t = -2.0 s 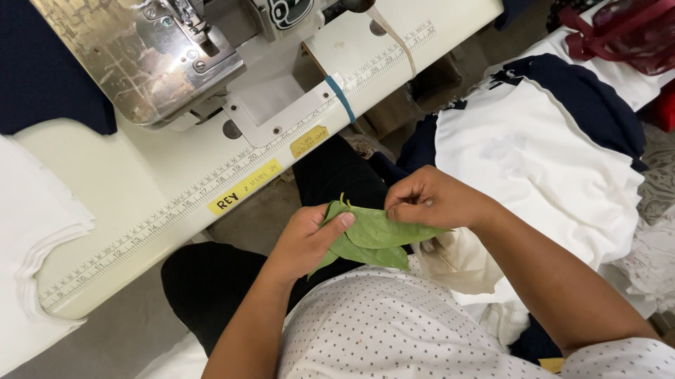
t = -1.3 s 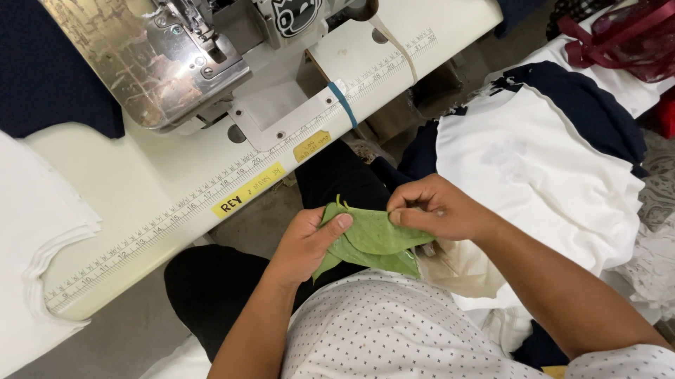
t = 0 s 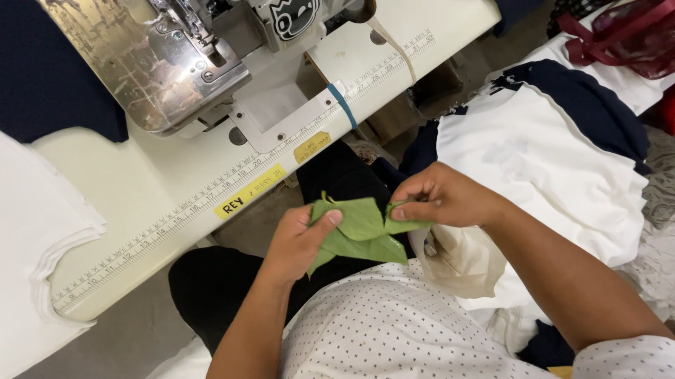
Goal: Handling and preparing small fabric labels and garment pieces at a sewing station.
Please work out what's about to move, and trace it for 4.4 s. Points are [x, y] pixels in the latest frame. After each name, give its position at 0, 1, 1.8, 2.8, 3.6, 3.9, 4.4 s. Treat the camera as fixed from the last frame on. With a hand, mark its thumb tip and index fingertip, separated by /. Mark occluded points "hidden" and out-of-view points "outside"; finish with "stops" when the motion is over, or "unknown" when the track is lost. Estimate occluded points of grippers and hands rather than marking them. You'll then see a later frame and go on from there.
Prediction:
bunch of green leaves: [360, 234] [373, 221] [447, 181] hidden hidden hidden hidden
pointed green leaf piece: [405, 219] [400, 203] [349, 222] hidden hidden hidden hidden
translucent beige plastic bag: [459, 262] [459, 262] [459, 262] [442, 234] stops
left hand: [337, 208]/[331, 234] [358, 196]/[364, 204] [337, 178]/[356, 186] [420, 235]/[409, 254] [401, 227]/[395, 250] stops
right hand: [393, 213]/[386, 214] [379, 202]/[373, 197] [459, 182]/[454, 176] [444, 242]/[449, 242] [414, 230]/[423, 235] [404, 217]/[412, 229] [414, 227]/[422, 236]

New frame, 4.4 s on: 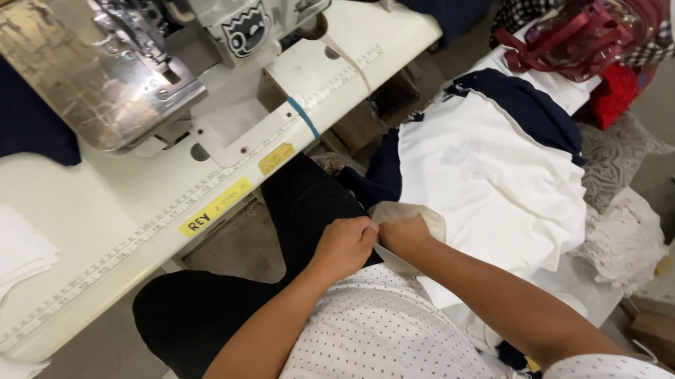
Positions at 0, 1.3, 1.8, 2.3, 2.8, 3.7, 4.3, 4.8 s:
broad green leaf piece: hidden [327, 201] [320, 216] [312, 233] [325, 167] [285, 197] [306, 198] [315, 185]
pointed green leaf piece: hidden hidden hidden [277, 271] [287, 234] hidden hidden hidden
small white plastic packet: hidden [305, 208] [295, 221] [285, 236] [278, 206] [256, 231] [258, 236] [243, 246]
translucent beige plastic bag: [408, 232] [401, 248] stops
left hand: [371, 228]/[365, 249] [303, 207]/[303, 201] [296, 211]/[300, 220] [274, 214]/[283, 227] [291, 189]/[293, 205] [300, 207]/[274, 237] [283, 217]/[282, 236] [265, 227]/[265, 247]
right hand: [385, 230]/[393, 239] [311, 206]/[305, 206] [305, 213]/[303, 211] [300, 220]/[291, 232] [324, 194]/[315, 152] [303, 198]/[299, 197] [308, 204]/[308, 192] [324, 196]/[324, 182]

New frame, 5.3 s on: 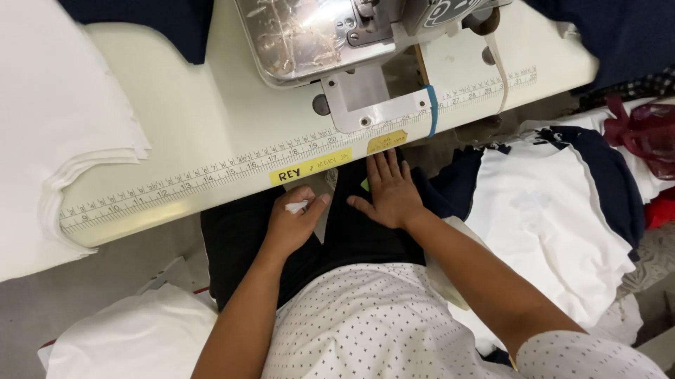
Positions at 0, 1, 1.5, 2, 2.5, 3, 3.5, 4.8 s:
broad green leaf piece: [366, 184] [402, 202] [386, 183] [398, 225] [392, 211] [365, 222] [386, 203] [371, 189]
pointed green leaf piece: hidden hidden hidden [326, 230] [340, 218] [336, 214] [346, 211] hidden
small white plastic packet: [297, 206] [294, 200] [298, 203] [320, 208] [325, 199] [326, 196] [299, 206] [331, 213]
left hand: [324, 197]/[315, 217] [320, 193]/[315, 210] [323, 194]/[317, 211] [326, 190]/[327, 209] [322, 178]/[332, 195] [319, 180]/[331, 191] [317, 194]/[326, 195] [360, 204]/[353, 205]
right hand: [348, 199]/[369, 156] [399, 198]/[389, 177] [356, 207]/[397, 168] [402, 221]/[392, 208] [402, 201]/[374, 185] [351, 223]/[347, 205] [369, 219]/[367, 201] [374, 193]/[358, 183]

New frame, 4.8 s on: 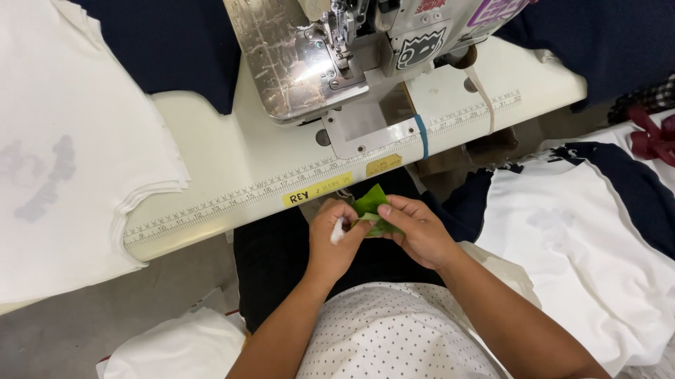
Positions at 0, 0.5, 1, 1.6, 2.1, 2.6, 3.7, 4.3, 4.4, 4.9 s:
broad green leaf piece: [373, 208] [374, 221] [366, 232] [365, 230] [361, 224] [363, 231] [349, 208] [360, 209] [359, 201] [375, 238]
small white plastic packet: [337, 231] [337, 236] [326, 233] [330, 234] [334, 234] [328, 237] [308, 229] [319, 223] [320, 219] [347, 209]
left hand: [364, 222]/[357, 223] [375, 231]/[371, 228] [351, 219]/[365, 220] [365, 225]/[365, 216] [367, 211]/[369, 210] [363, 213]/[369, 219] [338, 201]/[341, 204] [347, 196]/[350, 205] [345, 194]/[347, 208] [374, 222]/[349, 238]
right hand: [376, 211]/[362, 204] [377, 219]/[370, 215] [381, 220]/[368, 212] [381, 229]/[370, 208] [375, 217]/[366, 214] [375, 220]/[366, 222] [382, 195]/[383, 205] [396, 132]/[398, 101] [376, 166]/[373, 137] [355, 196]/[347, 198]

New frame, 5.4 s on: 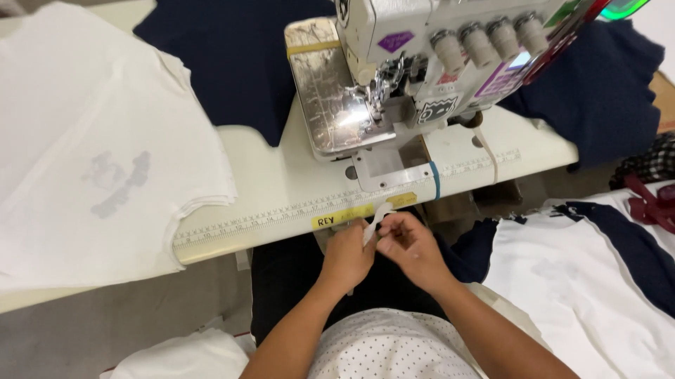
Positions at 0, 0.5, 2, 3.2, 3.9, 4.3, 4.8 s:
broad green leaf piece: hidden hidden [399, 265] [363, 254] [360, 253] [358, 250] [359, 240]
small white plastic packet: [376, 221] [385, 226] [403, 225] [381, 255] [386, 251] [383, 251] [371, 236]
left hand: [376, 235]/[371, 241] [371, 242]/[368, 238] [395, 257]/[399, 256] [367, 245]/[375, 244] [367, 249]/[369, 244] [368, 248]/[371, 242] [358, 236]/[359, 222]
right hand: [379, 234]/[383, 226] [400, 207]/[397, 204] [402, 223]/[411, 206] [390, 252]/[384, 232] [404, 254]/[396, 239] [392, 256]/[392, 248] [383, 235]/[384, 232]

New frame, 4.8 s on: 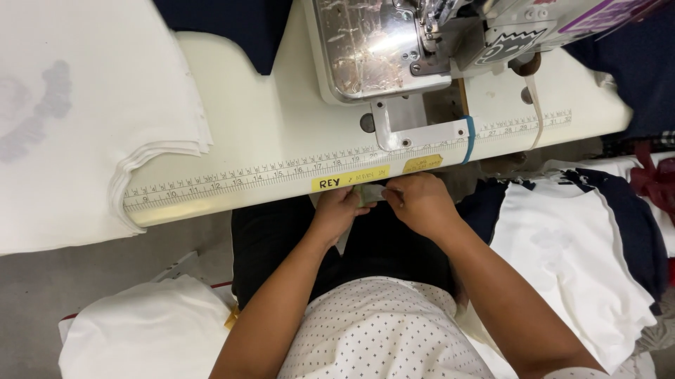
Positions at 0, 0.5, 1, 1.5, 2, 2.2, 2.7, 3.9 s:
small white plastic packet: [372, 193] hidden hidden hidden [379, 189] [380, 190] [379, 191] [390, 189]
left hand: [358, 193]/[358, 175] [361, 179]/[353, 166] [362, 182]/[354, 169] [363, 181]/[352, 168] [365, 188]/[356, 174] [368, 188]/[362, 178] [362, 186]/[361, 178] [359, 183]/[360, 176]
right hand: [387, 193]/[386, 189] [382, 181]/[388, 183] [376, 179]/[386, 177] [373, 178]/[382, 176] [383, 183]/[387, 167] [384, 185]/[388, 166] [383, 185]/[387, 178] [403, 195]/[401, 183]

